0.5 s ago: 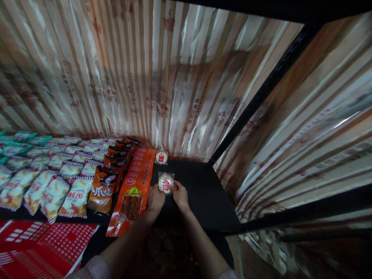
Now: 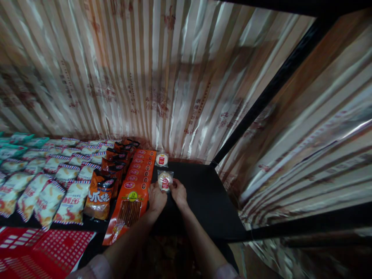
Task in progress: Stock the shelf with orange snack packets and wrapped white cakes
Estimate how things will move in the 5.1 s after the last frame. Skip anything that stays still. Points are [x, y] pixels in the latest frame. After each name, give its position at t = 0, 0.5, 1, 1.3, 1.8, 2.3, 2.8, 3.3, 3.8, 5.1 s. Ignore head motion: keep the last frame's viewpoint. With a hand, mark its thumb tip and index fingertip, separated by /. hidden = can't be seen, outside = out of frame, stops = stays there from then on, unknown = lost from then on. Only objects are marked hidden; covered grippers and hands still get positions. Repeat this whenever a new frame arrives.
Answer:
wrapped white cake with red label: [165, 181] [164, 176] [163, 171] [163, 168] [163, 164] stops
left hand: [162, 190]/[159, 183] [162, 183]/[160, 180] [163, 181]/[160, 174] [163, 179]/[160, 171] [162, 172]/[160, 168] [162, 172]/[160, 168] [162, 173]/[161, 167] [164, 174]/[164, 171] [169, 186]/[169, 186] [165, 246]/[173, 234]
right hand: [171, 184]/[170, 180] [170, 179]/[169, 176] [169, 174]/[168, 171] [168, 171]/[168, 168] [168, 167]/[167, 164] [168, 166]/[167, 163] [167, 166]/[168, 164] [169, 169]/[171, 166] [172, 183]/[170, 179] [171, 232]/[162, 224]

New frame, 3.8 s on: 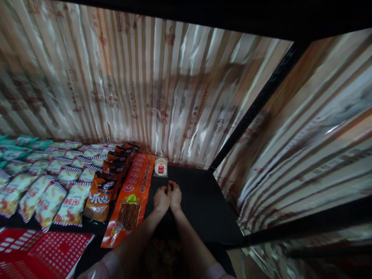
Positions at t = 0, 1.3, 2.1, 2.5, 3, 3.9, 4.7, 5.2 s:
left hand: [168, 189]/[168, 189] [163, 249]/[170, 238] [144, 278]/[148, 260] [132, 258]/[134, 254] [134, 259]/[137, 255] [141, 264]/[140, 252] unknown
right hand: [170, 186]/[169, 183] [169, 235]/[161, 227] [153, 272]/[147, 267] unknown

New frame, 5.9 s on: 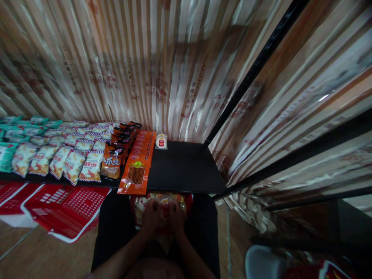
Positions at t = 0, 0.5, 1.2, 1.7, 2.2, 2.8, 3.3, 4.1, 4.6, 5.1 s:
wrapped white cake with red label: [164, 208] [167, 200] [167, 190] [166, 182] [165, 178] [165, 173] [165, 169] [163, 161] [163, 158] [162, 153]
left hand: [160, 203]/[159, 204] [161, 199]/[162, 201] [160, 190]/[161, 188] [160, 182]/[160, 181] [159, 178]/[160, 177] [159, 175]/[158, 171] [160, 173]/[159, 168] [160, 167]/[159, 162] unknown
right hand: [172, 200]/[168, 206] [175, 195]/[171, 202] [174, 186]/[171, 189] [172, 181]/[171, 180] [171, 178]/[170, 177] [170, 174]/[170, 173] [170, 171]/[169, 170] [168, 165]/[168, 164] [168, 161]/[168, 160] [168, 156]/[168, 155]

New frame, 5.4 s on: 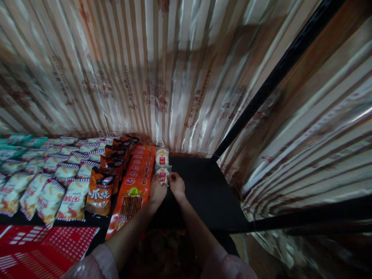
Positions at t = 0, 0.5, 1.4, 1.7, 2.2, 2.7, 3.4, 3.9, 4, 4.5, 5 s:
wrapped white cake with red label: [163, 175] [163, 170] [163, 164] [163, 163] [163, 163] [163, 163] [161, 166] stops
right hand: [169, 177]/[169, 176] [169, 172]/[168, 171] [169, 167]/[169, 165] [169, 166]/[169, 163] [168, 166]/[168, 164] [169, 167]/[168, 164] [172, 174]/[172, 170] [174, 190]/[171, 186] [174, 193]/[170, 189] [173, 210]/[167, 204] [168, 232]/[160, 224]

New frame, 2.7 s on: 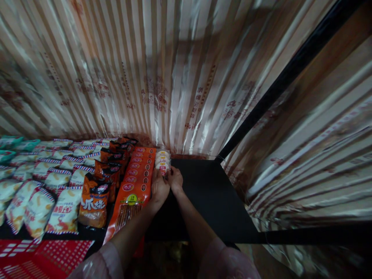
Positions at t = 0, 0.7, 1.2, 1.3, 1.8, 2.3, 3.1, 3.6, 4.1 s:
left hand: [163, 180]/[161, 170] [167, 187]/[168, 180] [173, 206]/[175, 204] [172, 211]/[176, 208] [167, 240]/[173, 227] [165, 265]/[169, 252] [141, 259]/[144, 248] unknown
right hand: [170, 171]/[169, 168] [173, 179]/[173, 174] [176, 197]/[172, 192] [176, 201]/[171, 196] [175, 221]/[168, 213] [169, 247]/[160, 237] [150, 253]/[146, 236] [149, 248]/[146, 236] [150, 245]/[147, 238]

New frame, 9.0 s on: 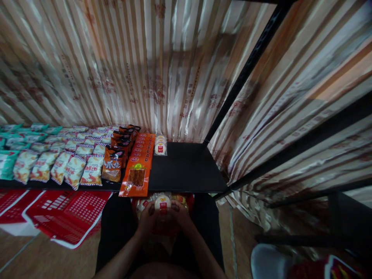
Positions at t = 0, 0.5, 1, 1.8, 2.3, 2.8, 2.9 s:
wrapped white cake with red label: [163, 204] [164, 198] [166, 192] [166, 184] [166, 179] [165, 177] [165, 176]
left hand: [159, 209]/[157, 204] [159, 202]/[156, 199] [159, 198]/[158, 193] [160, 191]/[162, 185] [160, 186]/[162, 180] [161, 184]/[162, 177] [161, 183]/[161, 176]
right hand: [167, 209]/[168, 205] [169, 201]/[168, 197] unknown

